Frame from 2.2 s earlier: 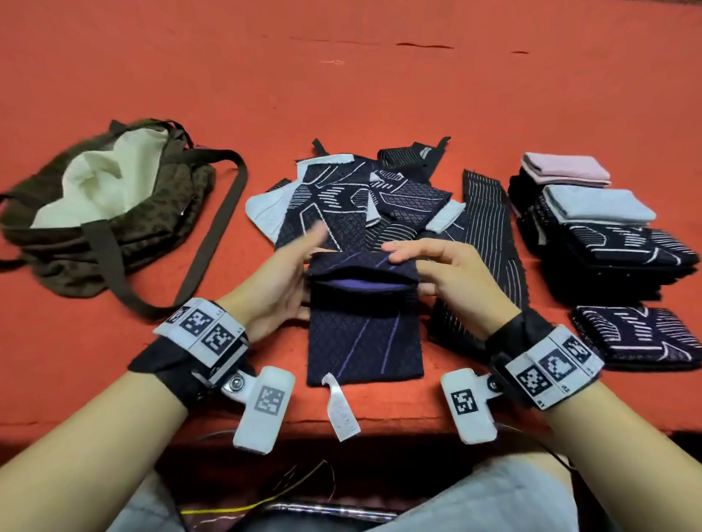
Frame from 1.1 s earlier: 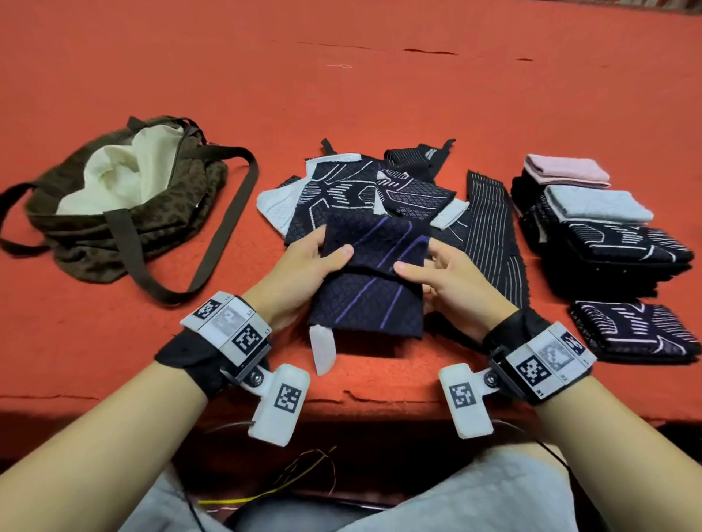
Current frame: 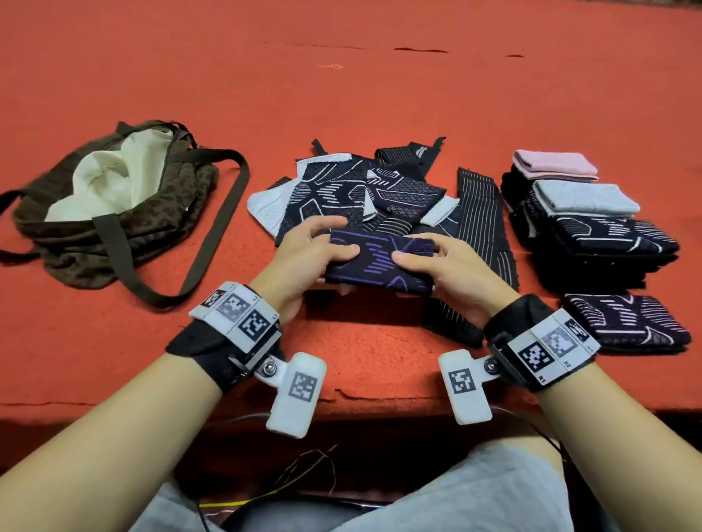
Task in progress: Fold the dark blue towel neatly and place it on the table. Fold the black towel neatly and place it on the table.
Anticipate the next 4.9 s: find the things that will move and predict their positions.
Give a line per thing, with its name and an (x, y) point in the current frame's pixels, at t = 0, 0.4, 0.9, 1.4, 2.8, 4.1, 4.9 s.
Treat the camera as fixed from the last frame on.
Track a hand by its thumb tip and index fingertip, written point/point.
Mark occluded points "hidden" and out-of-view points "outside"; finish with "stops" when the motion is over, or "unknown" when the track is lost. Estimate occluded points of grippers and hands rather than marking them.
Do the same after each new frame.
dark blue towel with purple lines: (380, 261) (475, 269) outside outside (635, 296) stops
black towel with white pattern: (327, 192) (327, 192) (327, 192) (327, 192) (333, 203) (353, 190) hidden
white towel with gray pattern: (270, 207) (270, 207) (270, 207) (270, 207) hidden (396, 261) (402, 227)
black towel with pink pattern: (404, 194) (404, 194) (404, 194) (404, 194) (400, 173) (411, 148) hidden
black towel with white pattern: hidden hidden hidden hidden hidden (297, 253) (306, 237)
left hand: (360, 247)/(352, 221) (411, 267)/(414, 255) (581, 284)/(565, 287) (601, 311)/(587, 306) (305, 213)/(308, 198) (338, 173)/(343, 175) (300, 211)/(306, 204)
right hand: (393, 255)/(391, 250) (450, 261)/(443, 260) (648, 297)/(646, 287) (651, 317)/(656, 308) (430, 175)/(419, 160) (405, 158)/(426, 156) (408, 207)/(440, 183)

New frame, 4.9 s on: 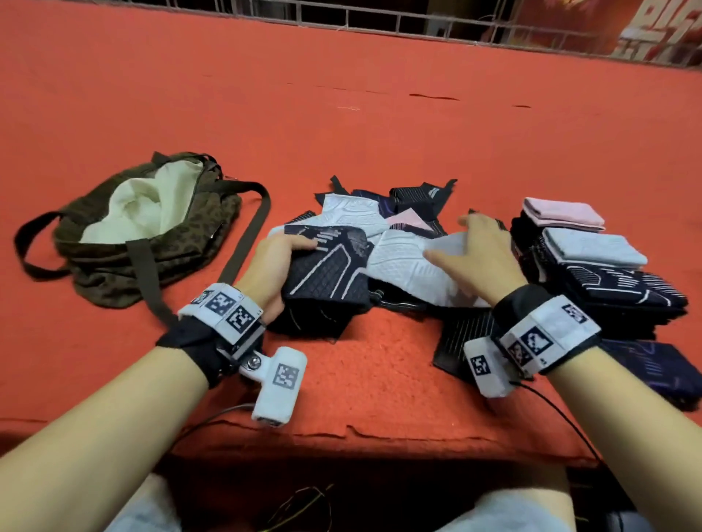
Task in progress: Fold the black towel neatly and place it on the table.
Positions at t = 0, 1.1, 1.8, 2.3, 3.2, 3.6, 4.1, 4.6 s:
black towel with white pattern: hidden (374, 274) (369, 288) (376, 307) (380, 297) (383, 290) (394, 285) (420, 282)
white towel with gray pattern: (415, 265) (403, 341) hidden hidden hidden (412, 343) stops
black towel with white pattern: (326, 272) (303, 260) (308, 271) stops
left hand: (321, 247)/(326, 240) (273, 261)/(277, 266) (344, 230)/(346, 250) (328, 265)/(362, 251) (365, 280)/(367, 262) (366, 281)/(368, 256) (382, 268)/(390, 273) (416, 270)/(407, 261)
right hand: (423, 248)/(453, 226) (382, 276)/(384, 276) (382, 277)/(372, 255) (411, 271)/(403, 254) (400, 269)/(395, 256) (402, 292)/(397, 265) (445, 285)/(409, 260) (447, 275)/(443, 275)

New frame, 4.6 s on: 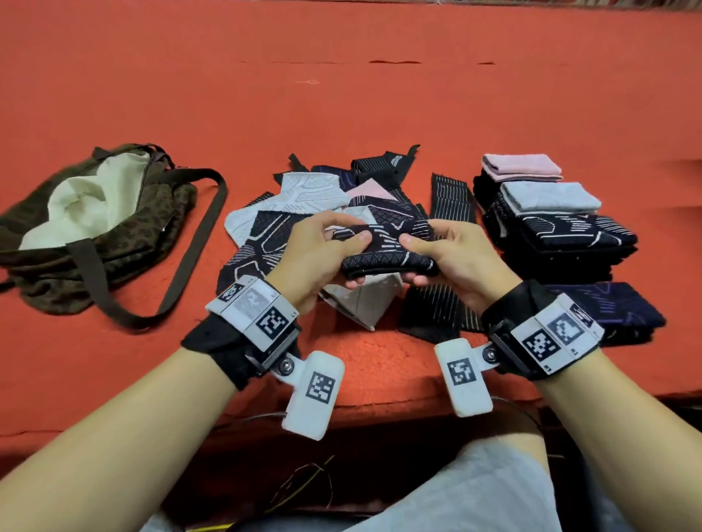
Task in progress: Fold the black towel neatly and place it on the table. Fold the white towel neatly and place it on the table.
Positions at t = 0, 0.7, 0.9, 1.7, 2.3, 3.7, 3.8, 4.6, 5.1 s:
black towel with white pattern: (386, 251) (603, 275) (616, 285) (615, 302) stops
white towel with gray pattern: (367, 298) (367, 298) (367, 298) (367, 298) (350, 260) (285, 198) (296, 200) (306, 209) (327, 229)
left hand: (369, 237)/(360, 230) (557, 273)/(540, 268) (568, 280)/(559, 278) (429, 197)/(432, 198) (328, 227)/(329, 225) (238, 140)/(275, 133) (232, 121)/(283, 152) (305, 186)/(306, 189) (304, 189)/(325, 212)
right hand: (401, 239)/(398, 240) (636, 261)/(636, 244) (650, 273)/(655, 265) (479, 205)/(469, 203) (357, 218)/(349, 210) (331, 164)/(316, 152) (335, 167)/(323, 155) (343, 167)/(324, 184) (363, 209)/(346, 199)

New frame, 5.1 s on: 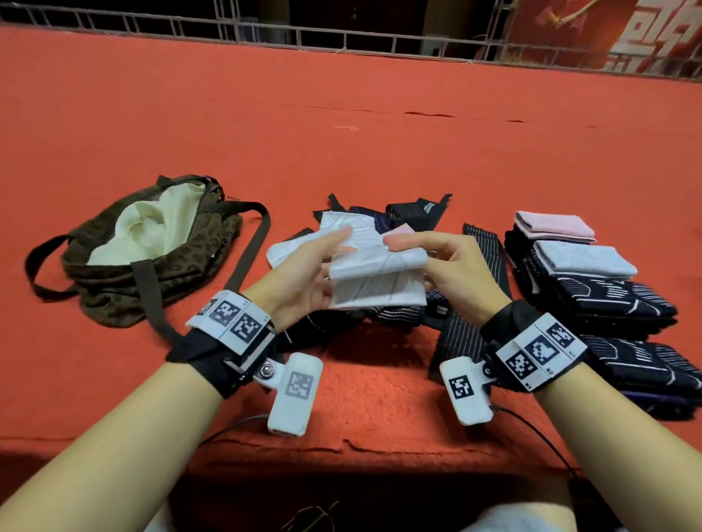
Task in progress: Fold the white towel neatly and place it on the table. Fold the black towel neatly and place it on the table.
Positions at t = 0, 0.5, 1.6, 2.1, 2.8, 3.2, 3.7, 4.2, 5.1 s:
white towel with gray pattern: (377, 277) (447, 271) (648, 362) stops
black towel with pink pattern: (466, 286) (466, 286) (466, 286) (466, 286) (409, 246) (387, 306) (373, 332) (383, 321) (380, 302)
left hand: (354, 236)/(368, 256) (432, 264)/(430, 253) (619, 344)/(620, 348) (570, 302)/(576, 308) (356, 241)/(347, 228) (391, 253)/(385, 263) (361, 303)/(373, 289) (372, 280)/(382, 281) (356, 286)/(365, 269)
right hand: (406, 258)/(392, 248) (465, 266)/(457, 255) (677, 360)/(641, 350) (635, 305)/(609, 299) (413, 247)/(424, 232) (409, 244)/(402, 257) (403, 312)/(392, 281) (413, 305)/(396, 280) (402, 296)/(399, 273)

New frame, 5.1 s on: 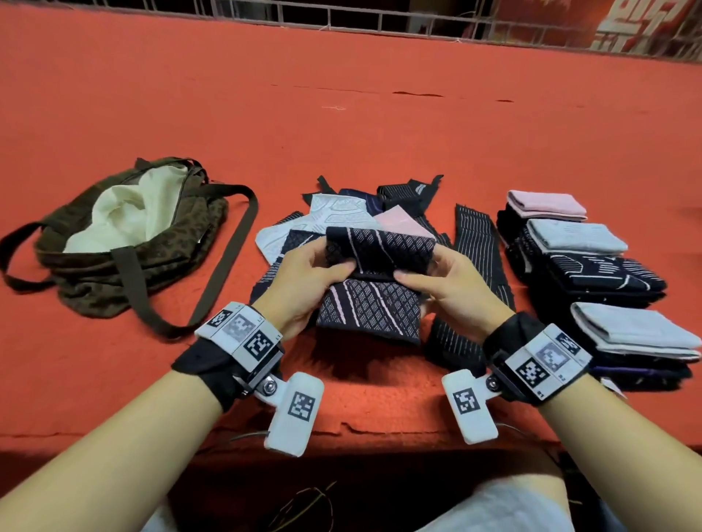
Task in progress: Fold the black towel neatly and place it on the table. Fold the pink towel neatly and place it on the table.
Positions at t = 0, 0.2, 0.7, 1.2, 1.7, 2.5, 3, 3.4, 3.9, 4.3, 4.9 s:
black towel with pink pattern: (375, 283) (377, 282) (389, 278) (435, 258) (633, 282) (648, 325) stops
pink towel: (403, 222) (403, 222) (403, 222) (403, 222) (403, 222) (403, 222) (403, 222) (394, 232) (398, 189) (396, 225) (370, 304)
left hand: (350, 269)/(359, 251) (329, 241)/(360, 254) (374, 255)/(372, 241) (409, 252)/(406, 236) (587, 273)/(566, 262) (584, 272)/(571, 288) (389, 229)/(392, 231) (303, 224)/(309, 223) (365, 217)/(340, 194) (387, 191)/(381, 178) (314, 230)/(353, 246)
right hand: (398, 277)/(394, 254) (404, 281)/(393, 258) (398, 272)/(388, 269) (455, 240)/(455, 242) (647, 267)/(674, 251) (671, 283)/(656, 277) (420, 241)/(432, 228) (394, 239)/(419, 235) (423, 178)/(429, 171) (442, 135)/(429, 146) (402, 265)/(384, 251)

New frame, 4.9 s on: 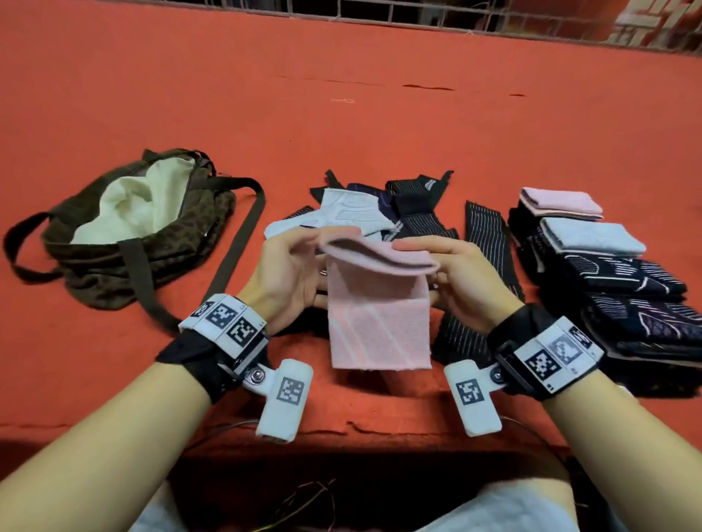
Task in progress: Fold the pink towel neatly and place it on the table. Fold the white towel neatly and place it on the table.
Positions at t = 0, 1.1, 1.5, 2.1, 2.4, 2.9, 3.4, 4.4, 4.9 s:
pink towel: (378, 302) (395, 283) (420, 265) (672, 285) (663, 321) (655, 315) stops
white towel with gray pattern: (351, 212) (351, 212) (351, 212) (351, 212) (351, 212) (351, 212) (351, 212) (360, 209) (406, 175)
black towel with white pattern: (309, 320) (309, 320) (309, 320) (309, 320) (309, 320) (309, 320) (309, 320) (302, 245) (325, 261)
left hand: (322, 226)/(361, 242) (351, 236)/(380, 262) (403, 251)/(400, 243) (622, 274)/(604, 262) (622, 308)/(605, 299) (602, 261)/(587, 276) (361, 220)/(366, 221) (286, 199)/(280, 210) (382, 148)/(381, 138)
right hand: (411, 262)/(393, 248) (420, 277)/(410, 261) (445, 255)/(432, 260) outside (695, 323)/(701, 309) outside/(700, 262) (424, 249)/(438, 258) (377, 203)/(376, 212) (450, 114)/(440, 108)

